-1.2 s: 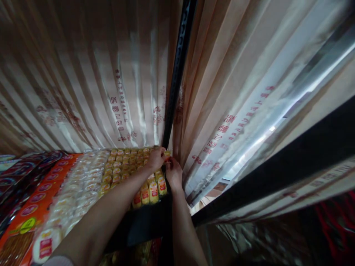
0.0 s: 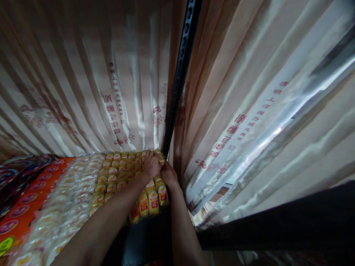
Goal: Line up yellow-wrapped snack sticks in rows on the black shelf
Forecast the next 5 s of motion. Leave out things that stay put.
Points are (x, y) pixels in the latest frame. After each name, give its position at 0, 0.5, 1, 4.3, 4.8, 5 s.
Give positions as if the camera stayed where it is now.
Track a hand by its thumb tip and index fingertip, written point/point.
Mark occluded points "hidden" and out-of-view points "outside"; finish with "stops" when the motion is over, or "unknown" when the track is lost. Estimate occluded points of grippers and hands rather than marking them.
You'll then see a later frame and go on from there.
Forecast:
left hand: (160, 163)/(160, 157) (159, 163)/(160, 157) (161, 172)/(166, 170) outside outside outside
right hand: (163, 166)/(160, 163) (165, 166)/(161, 162) (167, 174)/(163, 168) unknown

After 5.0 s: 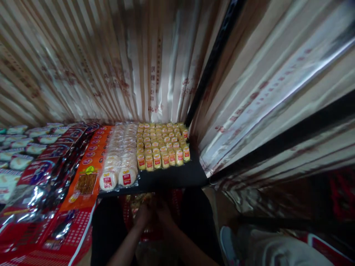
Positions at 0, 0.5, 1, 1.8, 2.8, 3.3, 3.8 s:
yellow-wrapped snack stick: hidden (170, 193) (185, 160) (190, 135) (187, 137) (186, 138) (190, 139)
left hand: (151, 204)/(151, 206) (174, 198)/(172, 194) (188, 163)/(189, 157) (194, 132)/(195, 129) (190, 134)/(190, 131) (189, 135)/(190, 132) (191, 137)/(194, 137)
right hand: (153, 199)/(153, 197) (177, 201)/(177, 188) (196, 167)/(194, 156) (200, 138)/(198, 131) (194, 138)/(193, 135) (192, 137)/(189, 137) (197, 142)/(193, 139)

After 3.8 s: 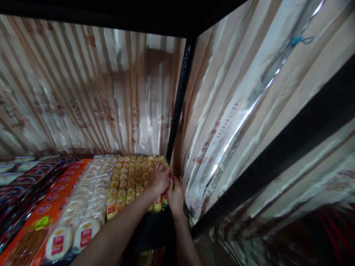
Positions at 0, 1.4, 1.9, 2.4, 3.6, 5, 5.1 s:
yellow-wrapped snack stick: hidden hidden hidden hidden outside (171, 183) (173, 182)
left hand: (166, 174)/(170, 174) outside outside outside outside/(120, 245) (168, 184)/(169, 176) (170, 181)/(172, 174)
right hand: (172, 181)/(170, 175) outside unknown

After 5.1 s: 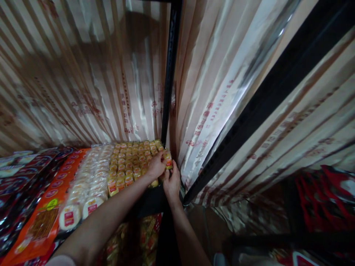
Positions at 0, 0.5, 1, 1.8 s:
left hand: (165, 160)/(167, 154) (168, 158)/(168, 156) (163, 149)/(165, 148) (163, 148)/(164, 150)
right hand: (169, 170)/(173, 160) (169, 164)/(173, 156) (169, 161)/(173, 156) (167, 160)/(170, 154)

